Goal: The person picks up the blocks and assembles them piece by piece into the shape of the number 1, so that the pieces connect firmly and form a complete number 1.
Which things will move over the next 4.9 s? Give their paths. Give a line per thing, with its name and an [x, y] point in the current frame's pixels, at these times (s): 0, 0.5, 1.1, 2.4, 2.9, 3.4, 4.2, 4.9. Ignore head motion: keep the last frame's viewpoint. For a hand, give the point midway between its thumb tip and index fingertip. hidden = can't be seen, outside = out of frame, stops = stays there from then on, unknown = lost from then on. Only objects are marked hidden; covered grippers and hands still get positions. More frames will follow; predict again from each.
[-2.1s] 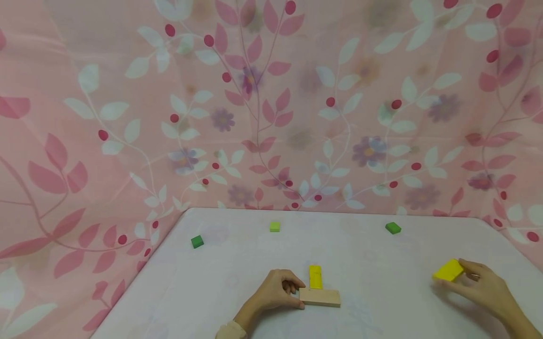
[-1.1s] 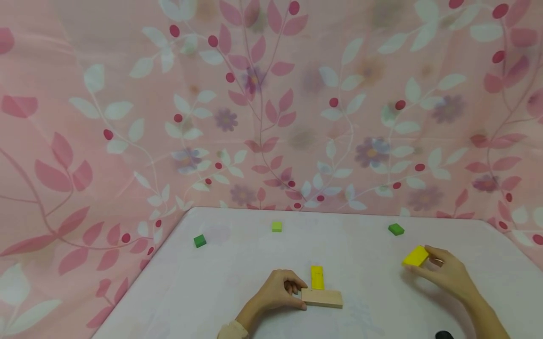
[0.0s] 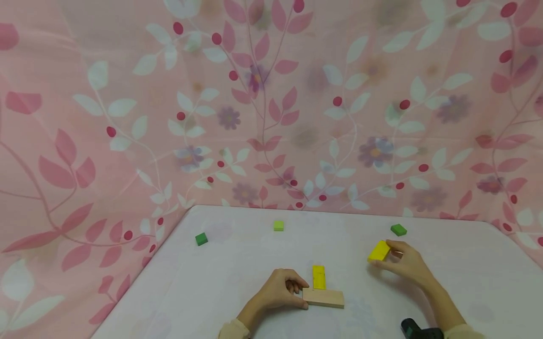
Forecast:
yellow rectangular block: [379, 251] [369, 251] [359, 251] [345, 249] [340, 248] [337, 247] [327, 244] [322, 244]
right hand: [380, 254] [370, 254] [360, 252] [344, 252] [338, 251] [336, 251] [326, 246] [319, 245]

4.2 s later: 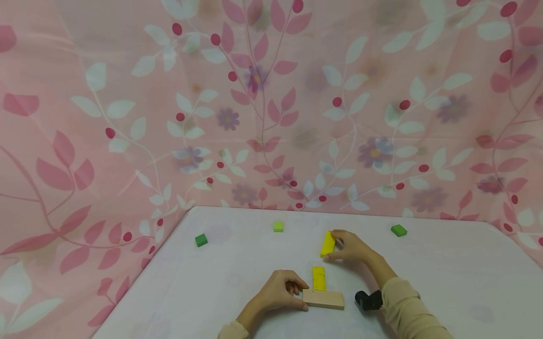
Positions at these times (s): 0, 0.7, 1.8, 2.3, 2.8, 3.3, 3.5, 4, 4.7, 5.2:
yellow rectangular block: [327, 245] [322, 245] [318, 251] stops
right hand: [326, 247] [319, 246] [314, 251] stops

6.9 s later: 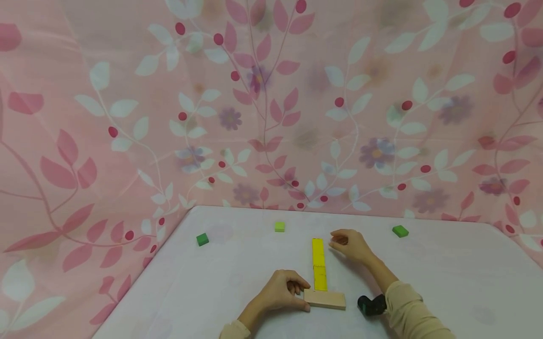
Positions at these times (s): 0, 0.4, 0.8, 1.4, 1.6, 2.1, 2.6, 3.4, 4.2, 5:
green block: [400, 231] [400, 231] [400, 231] [400, 231] [400, 231] [400, 231] [399, 230] [396, 231] [377, 228] [360, 227]
right hand: [330, 241] [344, 239] [361, 238] [380, 239] [386, 238] [401, 234] [398, 230] [397, 233] [377, 230] [359, 229]

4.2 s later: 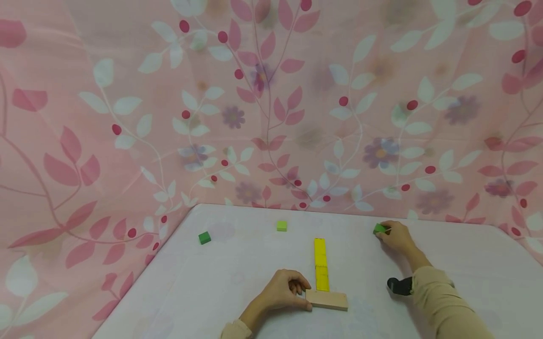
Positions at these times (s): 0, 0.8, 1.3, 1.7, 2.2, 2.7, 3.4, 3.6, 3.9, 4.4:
green block: [380, 229] [363, 228] [351, 228] [342, 228] [329, 228] [323, 232] stops
right hand: [380, 231] [362, 230] [350, 229] [342, 229] [330, 229] [323, 233] stops

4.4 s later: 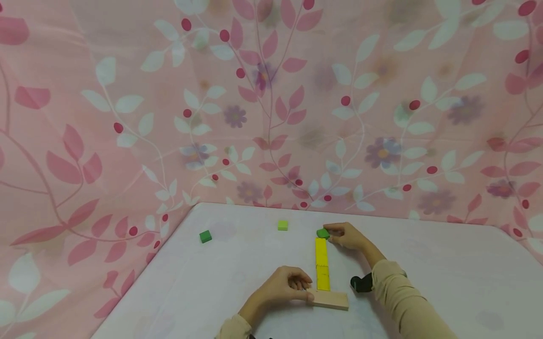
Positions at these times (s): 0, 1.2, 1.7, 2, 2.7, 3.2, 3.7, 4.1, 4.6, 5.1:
lime green block: [283, 225] [283, 225] [283, 225] [283, 225] [285, 227] [294, 232] [303, 234] [307, 234] [309, 235] [312, 233]
left hand: [311, 291] [276, 236] [279, 227] [278, 224] [282, 228] [292, 234] [301, 237] [306, 237] stops

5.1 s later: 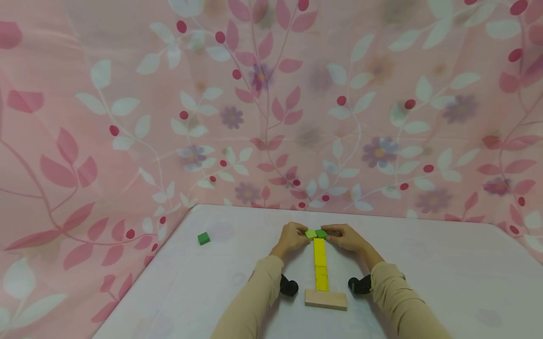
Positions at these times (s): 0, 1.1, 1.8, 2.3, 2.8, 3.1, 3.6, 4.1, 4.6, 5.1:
left hand: [308, 237] [307, 237] [296, 243] [288, 251] [277, 259] [269, 260] [253, 260] [233, 260] [212, 250] [203, 244]

